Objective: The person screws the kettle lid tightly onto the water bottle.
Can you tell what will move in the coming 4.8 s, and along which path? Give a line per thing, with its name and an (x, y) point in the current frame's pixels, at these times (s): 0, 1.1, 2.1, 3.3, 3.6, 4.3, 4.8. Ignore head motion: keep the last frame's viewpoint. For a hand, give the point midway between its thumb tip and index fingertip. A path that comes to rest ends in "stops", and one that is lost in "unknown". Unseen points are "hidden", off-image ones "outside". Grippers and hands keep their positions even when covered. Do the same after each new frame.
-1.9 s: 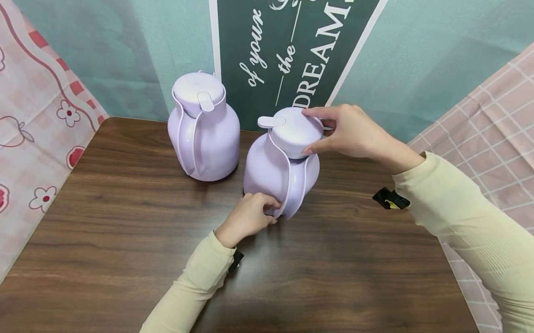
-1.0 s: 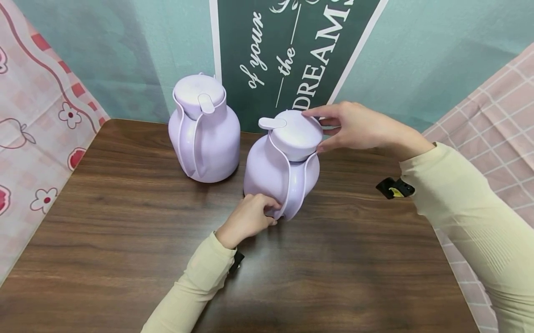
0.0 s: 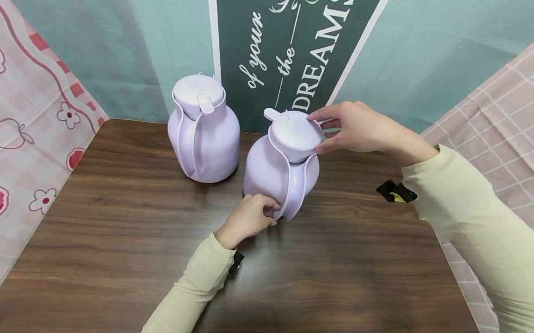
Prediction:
right hand: (317, 134) (322, 132) (316, 125) (322, 134) (326, 135) (325, 129) (330, 144)

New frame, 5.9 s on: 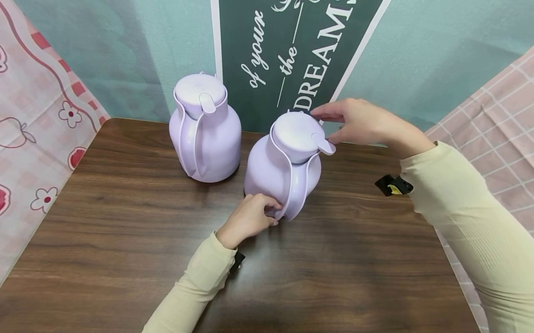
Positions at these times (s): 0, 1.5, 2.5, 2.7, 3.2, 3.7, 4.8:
right hand: (324, 126) (325, 126) (324, 136) (326, 139) (319, 130) (322, 135) (318, 133)

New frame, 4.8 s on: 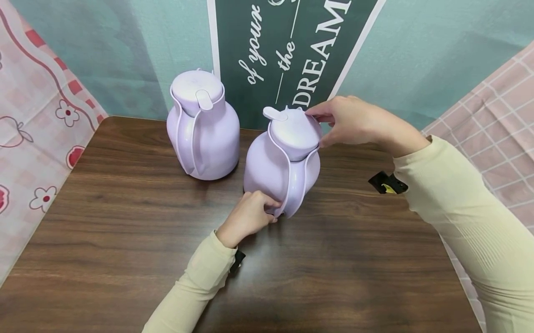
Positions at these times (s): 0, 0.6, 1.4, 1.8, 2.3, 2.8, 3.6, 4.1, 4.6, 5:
right hand: (316, 129) (322, 132) (319, 125) (321, 128) (325, 131) (321, 130) (332, 123) (327, 127) (334, 136) (337, 138)

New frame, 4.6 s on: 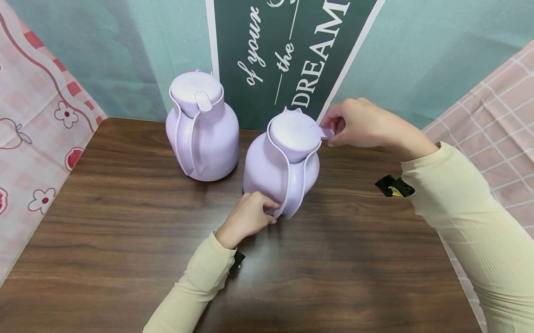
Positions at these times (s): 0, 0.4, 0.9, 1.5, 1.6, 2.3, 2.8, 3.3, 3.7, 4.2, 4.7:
right hand: (333, 137) (335, 139) (339, 139) (337, 145) (337, 145) (332, 148) (333, 150) (331, 152) (330, 153) (328, 154) (326, 154)

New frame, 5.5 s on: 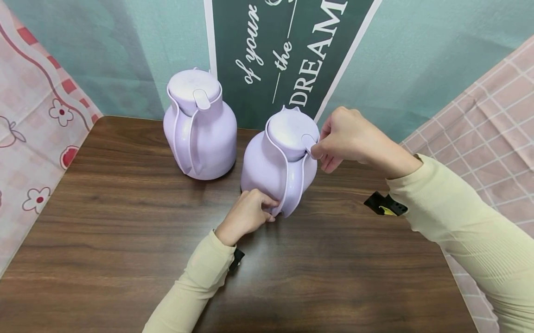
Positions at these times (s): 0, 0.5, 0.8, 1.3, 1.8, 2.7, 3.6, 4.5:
lilac kettle lid with lever: (293, 131) (293, 131) (293, 131) (293, 131) (293, 131) (293, 131) (293, 131) (287, 120)
lilac thermos kettle: (277, 169) (277, 169) (277, 169) (277, 169) (277, 169) (277, 169) (276, 168) (273, 158)
left hand: (283, 213) (282, 213) (283, 213) (282, 213) (282, 213) (282, 213) (283, 211) (278, 199)
right hand: (322, 155) (323, 155) (325, 156) (334, 167) (328, 191) (306, 204) (301, 201) (295, 192)

